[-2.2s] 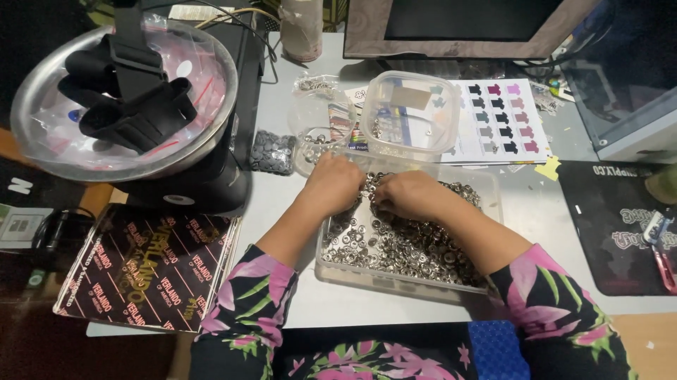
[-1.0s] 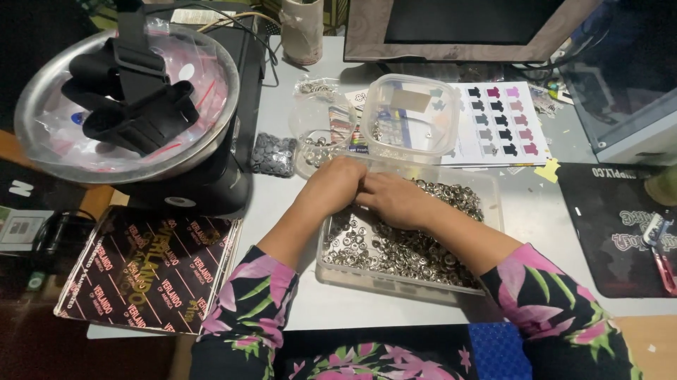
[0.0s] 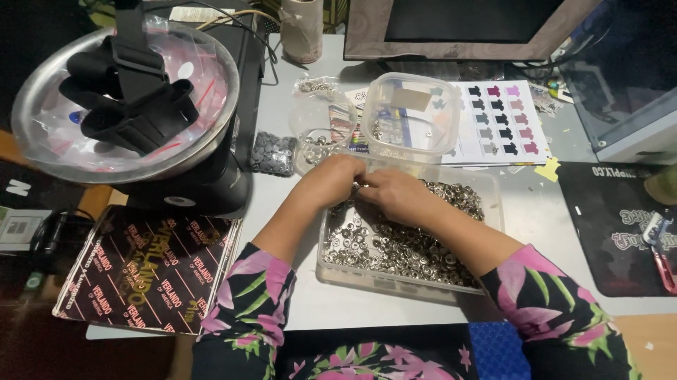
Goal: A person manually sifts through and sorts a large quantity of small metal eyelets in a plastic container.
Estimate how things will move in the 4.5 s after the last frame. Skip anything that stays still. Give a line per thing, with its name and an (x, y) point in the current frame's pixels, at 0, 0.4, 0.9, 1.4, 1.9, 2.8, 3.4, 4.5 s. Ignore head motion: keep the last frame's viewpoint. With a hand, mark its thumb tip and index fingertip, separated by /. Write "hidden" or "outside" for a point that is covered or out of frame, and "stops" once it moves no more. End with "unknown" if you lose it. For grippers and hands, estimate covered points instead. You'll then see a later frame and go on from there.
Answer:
small silver metal eyelet: hidden hidden hidden hidden (373, 168) (343, 132) hidden hidden
left hand: (349, 183)/(361, 185) (350, 182)/(359, 184) (354, 178)/(361, 182) (351, 194)/(359, 184) (374, 178)/(371, 171) (338, 137)/(344, 131) (323, 133)/(317, 131) (361, 163)/(362, 161)
right hand: (368, 195)/(363, 196) (364, 230)/(342, 227) (364, 192)/(357, 192) (376, 192)/(374, 197) (376, 173)/(381, 177) (363, 177)/(356, 175) (363, 187)/(362, 192) (370, 165)/(368, 160)

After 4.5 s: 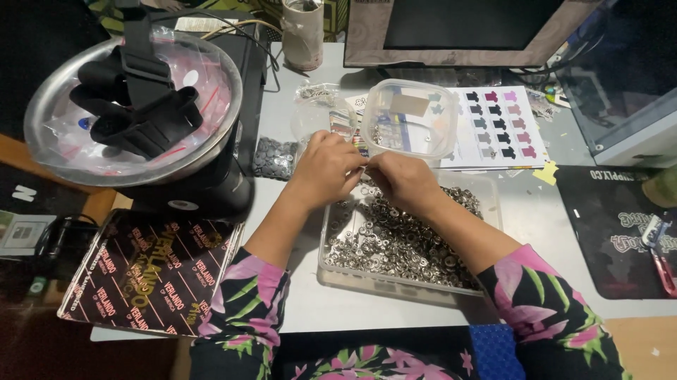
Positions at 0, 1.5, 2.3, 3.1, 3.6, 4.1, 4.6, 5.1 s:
left hand: (361, 169)/(362, 167) (318, 140)/(319, 149) (359, 174)/(358, 171) (327, 138)/(326, 140) (324, 142)/(322, 145) (331, 142)/(328, 145) (362, 189)/(366, 182) (351, 225)/(350, 229)
right hand: (370, 170)/(368, 166) (347, 219)/(343, 216) (362, 208)/(360, 209) (357, 204)/(364, 203) (349, 232)/(350, 226) (353, 235)/(355, 231) (392, 178)/(393, 181) (421, 134)/(418, 137)

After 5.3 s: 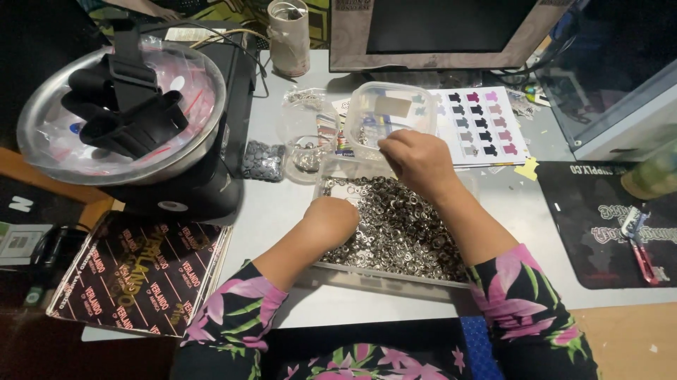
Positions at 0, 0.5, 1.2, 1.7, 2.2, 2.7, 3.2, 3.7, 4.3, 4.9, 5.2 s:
small silver metal eyelet: hidden (367, 175) (356, 174) (357, 173) (362, 174) (356, 169) (354, 171) (402, 147) hidden hidden hidden
left hand: (339, 221)/(339, 226) (363, 192)/(365, 178) (357, 174)/(360, 169) (349, 171)/(358, 166) (363, 177)/(367, 163) (353, 169)/(349, 147) (354, 172)/(354, 148) (343, 161)/(343, 147) (348, 165)/(353, 155) stops
right hand: (386, 146)/(382, 148) (374, 179)/(371, 178) (359, 162)/(353, 173) (357, 178)/(355, 165) (363, 171)/(356, 159) (355, 178)/(354, 167) (353, 183)/(347, 167) (395, 149)/(385, 142) (332, 225)/(332, 230) (344, 206)/(352, 209) (342, 205)/(353, 207)

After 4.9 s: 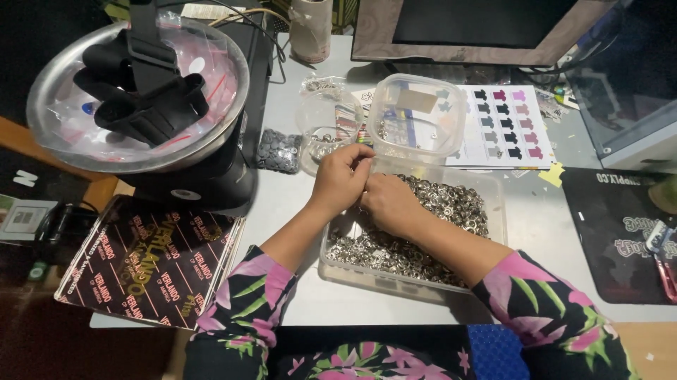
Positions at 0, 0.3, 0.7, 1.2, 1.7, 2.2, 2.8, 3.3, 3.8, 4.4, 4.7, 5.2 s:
left hand: (368, 160)/(375, 154) (369, 161)/(376, 155) (371, 162)/(376, 157) (369, 161)/(375, 155) (365, 159)/(372, 154) (364, 185)/(376, 185) (360, 191)/(360, 199) (365, 192)/(361, 200) (366, 190)/(362, 197) (397, 151)/(398, 154) (389, 134)/(388, 137) (387, 144)/(392, 140)
right hand: (360, 202)/(369, 206) (359, 201)/(369, 204) (359, 200)/(365, 204) (339, 199)/(351, 209) (356, 202)/(364, 197) (422, 139)/(418, 139) (404, 165)/(394, 165) (409, 145)/(404, 144) (409, 145)/(404, 142) (425, 120)/(423, 118) (400, 174)/(394, 172) (354, 223)/(356, 220)

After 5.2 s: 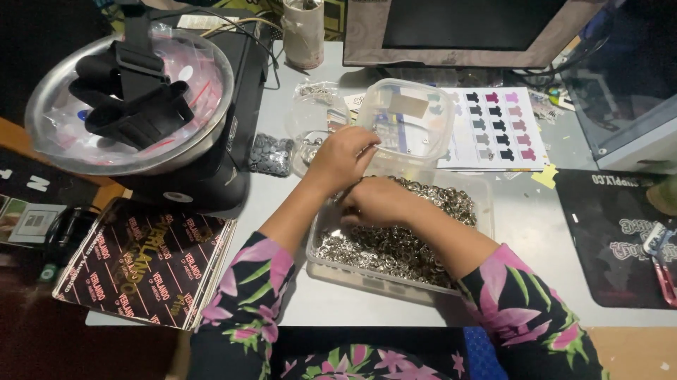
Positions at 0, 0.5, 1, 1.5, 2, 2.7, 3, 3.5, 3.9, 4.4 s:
left hand: (373, 148)/(379, 143) (363, 155)/(369, 151) stops
right hand: (341, 225)/(344, 222) (354, 206)/(362, 206) (337, 231)/(346, 224) (360, 201)/(363, 202) (379, 188)/(371, 187) (347, 232)/(348, 236) (374, 189)/(368, 195) (336, 259)/(337, 255) (331, 257)/(333, 257) (328, 261)/(327, 258)

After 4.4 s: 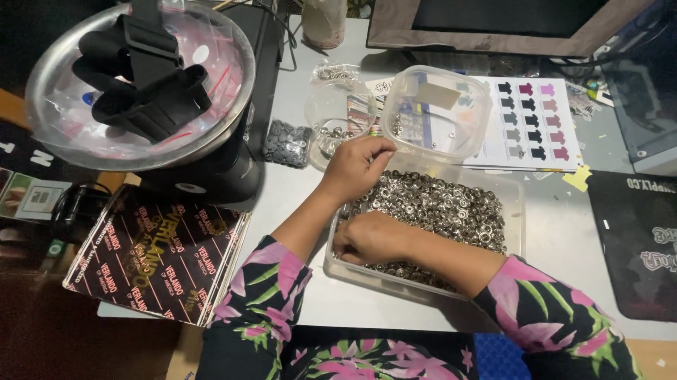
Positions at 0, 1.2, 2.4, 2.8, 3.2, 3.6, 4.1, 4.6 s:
small silver metal eyelet: hidden (428, 136) (441, 124) hidden hidden hidden hidden hidden
left hand: (389, 152)/(397, 149) (393, 160)/(401, 157) (389, 191)/(385, 191) (362, 226)/(364, 226) (362, 220)/(362, 226) (367, 214)/(366, 221) (366, 219)/(369, 222) (379, 195)/(389, 192)
right hand: (345, 259)/(344, 256) (432, 143)/(429, 139) (450, 129)/(441, 126) (434, 135)/(430, 129) (426, 139)/(424, 134) (413, 149)/(411, 147) (404, 176)/(398, 173) (370, 257)/(372, 257)

